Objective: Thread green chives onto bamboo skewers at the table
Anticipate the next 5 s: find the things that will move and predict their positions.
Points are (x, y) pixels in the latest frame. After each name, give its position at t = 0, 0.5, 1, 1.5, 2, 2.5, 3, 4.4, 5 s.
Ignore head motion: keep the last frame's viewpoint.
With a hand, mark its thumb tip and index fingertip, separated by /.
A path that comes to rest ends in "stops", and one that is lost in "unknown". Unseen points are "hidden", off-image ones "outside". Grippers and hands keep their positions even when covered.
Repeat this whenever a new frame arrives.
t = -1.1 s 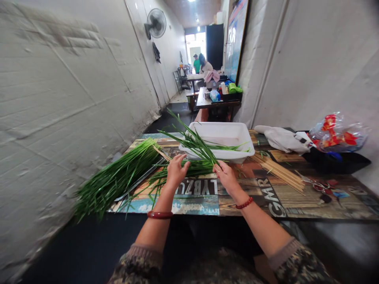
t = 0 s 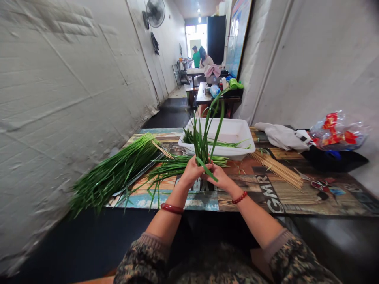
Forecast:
small bunch of green chives: (203, 146) (191, 148) (180, 157) (190, 161) (187, 162) (187, 165) (181, 165) (183, 165) (186, 165)
left hand: (213, 165)/(209, 157) (207, 164)/(203, 155) (189, 161)/(183, 156) (179, 166)/(171, 164) (199, 168)/(205, 158) (199, 171)/(202, 170) (199, 172)/(201, 165) (199, 171)/(201, 164) (204, 171)/(208, 158)
right hand: (200, 174)/(198, 167) (201, 172)/(196, 161) (203, 165)/(199, 160) (221, 158)/(217, 153) (228, 153)/(224, 147) (223, 146)/(220, 143) (204, 155)/(204, 157) (220, 163)/(216, 159) (217, 175)/(218, 175)

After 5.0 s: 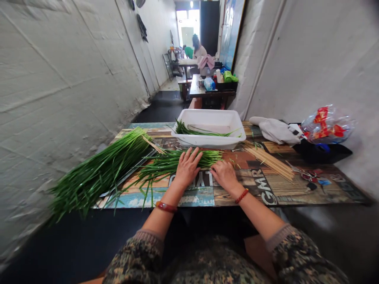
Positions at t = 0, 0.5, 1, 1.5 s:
left hand: (198, 168)/(203, 154) (190, 162)/(192, 151) (186, 167)/(188, 159) (194, 169)/(200, 158)
right hand: (211, 171)/(213, 171) (239, 150)/(239, 151) (211, 156)/(209, 156) (214, 158)/(214, 160)

